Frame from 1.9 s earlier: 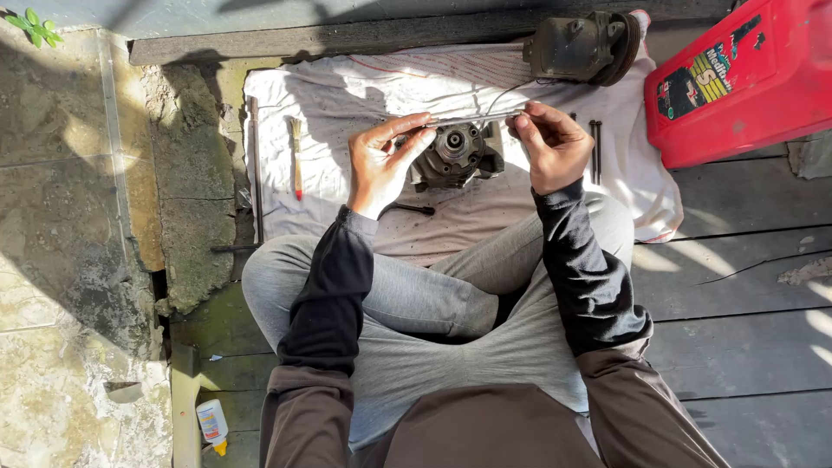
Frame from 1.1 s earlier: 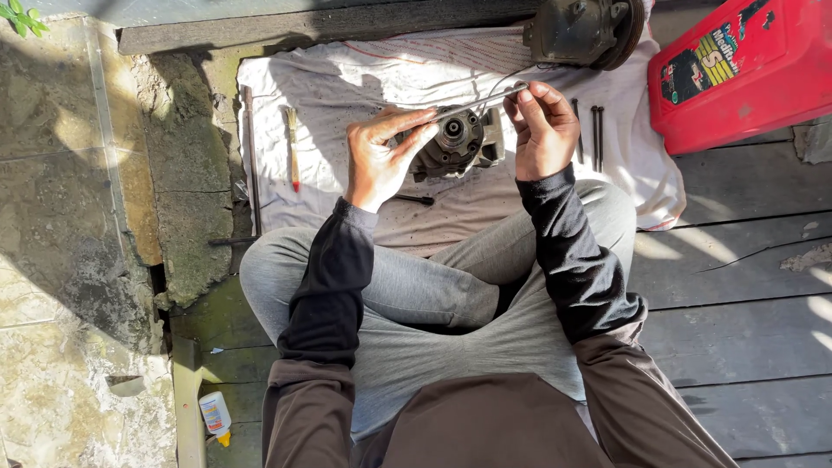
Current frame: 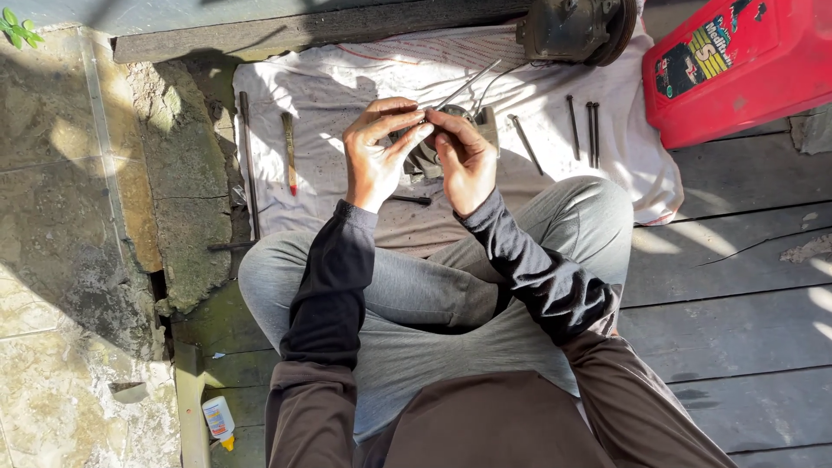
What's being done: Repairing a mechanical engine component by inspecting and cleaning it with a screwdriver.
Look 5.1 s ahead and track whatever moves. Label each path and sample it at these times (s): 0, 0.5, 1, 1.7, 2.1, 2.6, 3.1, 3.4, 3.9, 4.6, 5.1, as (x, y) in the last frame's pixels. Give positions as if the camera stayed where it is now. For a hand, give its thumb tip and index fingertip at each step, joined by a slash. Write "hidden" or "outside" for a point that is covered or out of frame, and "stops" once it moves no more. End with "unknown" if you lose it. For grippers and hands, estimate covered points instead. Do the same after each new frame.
long steel bolt: (462, 88) (424, 113) (362, 95) (392, 116) (399, 122) (403, 126) (409, 125) hidden hidden hidden hidden
long dark bolt: (526, 146) (526, 146) (526, 146) (525, 149) (534, 143) (541, 122) hidden hidden hidden (531, 151) (531, 151)
Y-shaped socket wrench: (404, 199) (404, 199) (404, 199) (404, 199) (404, 199) (404, 199) (404, 199) (404, 199) (404, 199) (404, 199) (374, 195)
left hand: (429, 128)/(424, 117) (424, 127)/(417, 117) (365, 108)/(350, 96) (372, 113)/(363, 98) (380, 119)/(373, 103) (387, 123)/(380, 110) (401, 121)/(393, 109) (423, 125)/(419, 117) (423, 146)/(420, 117) (431, 158)/(395, 104) (367, 181)/(364, 183)
right hand: (436, 133)/(429, 118) (437, 135)/(434, 111) (569, 133)/(574, 115) (525, 143)/(530, 119) (539, 132)/(532, 119) (553, 130)/(547, 110) (546, 112)/(546, 100) (504, 119)/(503, 98) (485, 134)/(488, 97) (448, 144)/(459, 137) (430, 154)/(427, 140)

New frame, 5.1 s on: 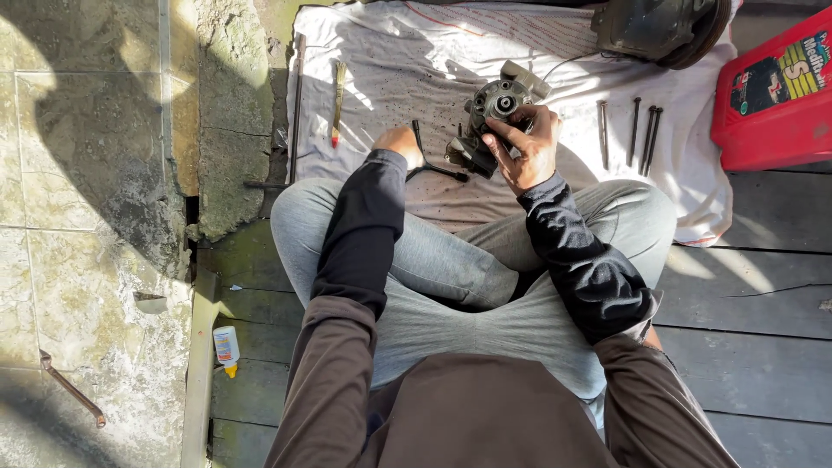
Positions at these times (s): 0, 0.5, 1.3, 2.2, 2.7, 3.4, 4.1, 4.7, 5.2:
gray metal compressor body: (499, 114) (501, 123) (492, 121) (486, 131) (486, 131) (486, 131) (497, 117) (503, 119) (504, 114)
Y-shaped socket wrench: (424, 164) (408, 151) (417, 66) (456, 55) (485, 88) (468, 84) (455, 76) (484, 80) (488, 73)
left hand: (413, 154)/(409, 156) (409, 144)/(403, 149) (417, 65)/(423, 57) (461, 78)/(461, 64) (495, 109)/(500, 73) (494, 107)/(488, 85) (482, 98)/(491, 55) (496, 110)/(510, 72) (487, 133)/(508, 82)
right hand: (485, 134)/(486, 119) (492, 138)/(491, 123) (507, 132)/(515, 123) (561, 94)/(540, 77) (534, 103)/(526, 60) (527, 62)/(563, 4) (495, 158)/(523, 79) (503, 156)/(527, 80) (502, 154)/(527, 77)

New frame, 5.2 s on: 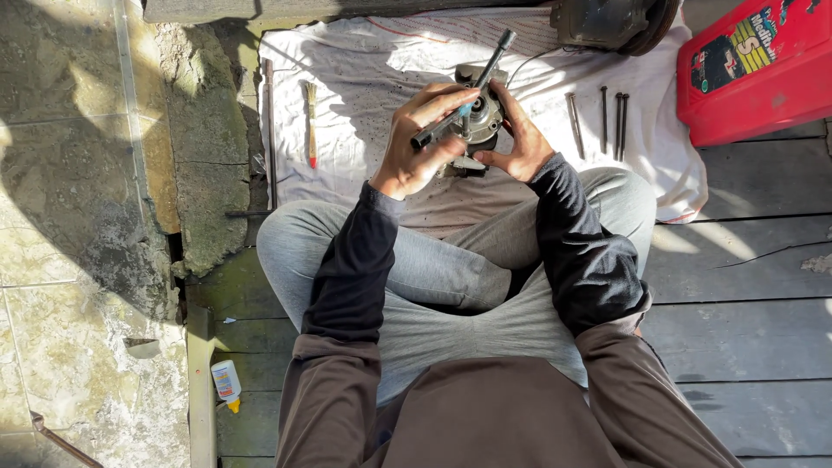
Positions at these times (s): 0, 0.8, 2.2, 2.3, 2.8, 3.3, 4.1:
left hand: (464, 147)/(478, 93) (454, 102)/(463, 92) (482, 160)/(482, 89) (467, 154)/(484, 91) (448, 123)/(456, 79) (435, 82)/(420, 60) (501, 106)/(416, 35)

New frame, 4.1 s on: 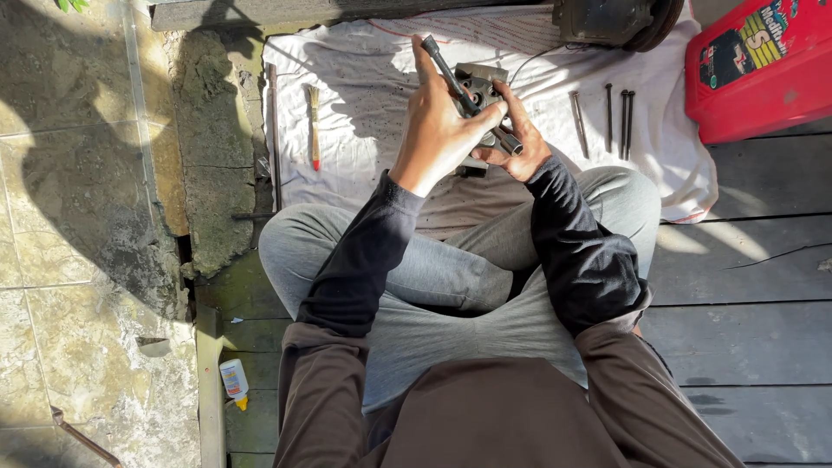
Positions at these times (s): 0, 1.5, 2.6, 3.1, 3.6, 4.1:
Y-shaped socket wrench: (469, 107) (473, 103) (469, 98) (457, 96) (462, 104) (476, 87)
left hand: (497, 104)/(412, 35) (507, 114)/(488, 112) (464, 102)/(488, 114) (501, 96)/(459, 81) (470, 107)/(494, 98) (489, 102)/(457, 35)

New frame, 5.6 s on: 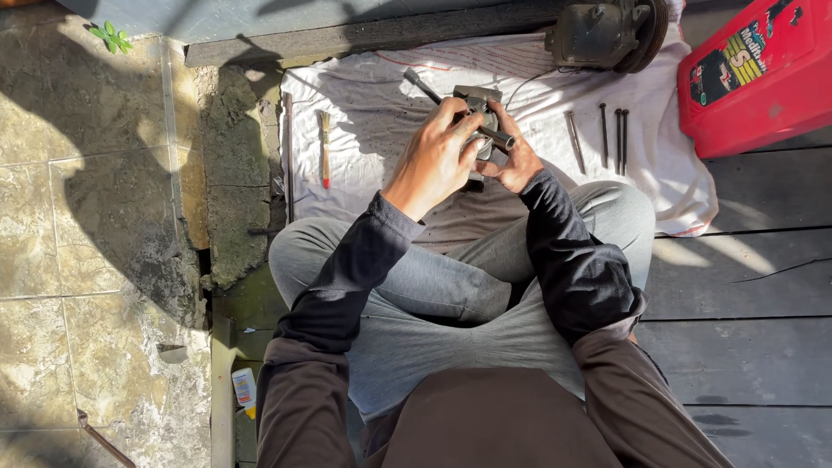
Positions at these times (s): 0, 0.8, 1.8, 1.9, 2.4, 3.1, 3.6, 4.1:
left hand: (477, 138)/(480, 119) (465, 120)/(455, 116) (442, 103)/(446, 96) (445, 101)/(449, 95) (471, 128)/(437, 75) (474, 126)/(453, 93) (494, 130)/(463, 116) (486, 107)/(465, 107)

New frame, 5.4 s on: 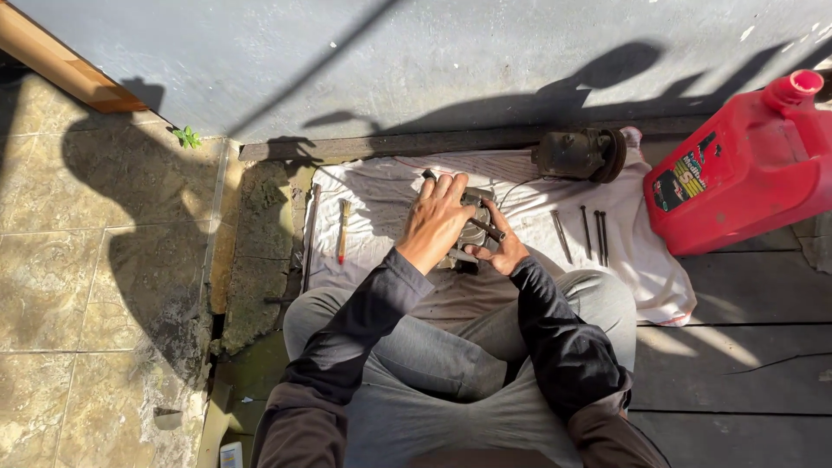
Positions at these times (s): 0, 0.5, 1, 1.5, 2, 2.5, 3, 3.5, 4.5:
left hand: (464, 207)/(466, 211) (474, 215)/(479, 190) (459, 202)/(466, 201) (457, 203)/(468, 191) (443, 209)/(443, 153) (450, 200)/(468, 202) (465, 214)/(467, 213) (456, 191)/(468, 189) (459, 194)/(458, 200)
right hand: (466, 252)/(483, 200) (469, 243)/(487, 192) (464, 244)/(505, 207) (468, 239)/(505, 218) (470, 246)/(506, 217) (465, 248)/(501, 195) (463, 244)/(488, 194) stops

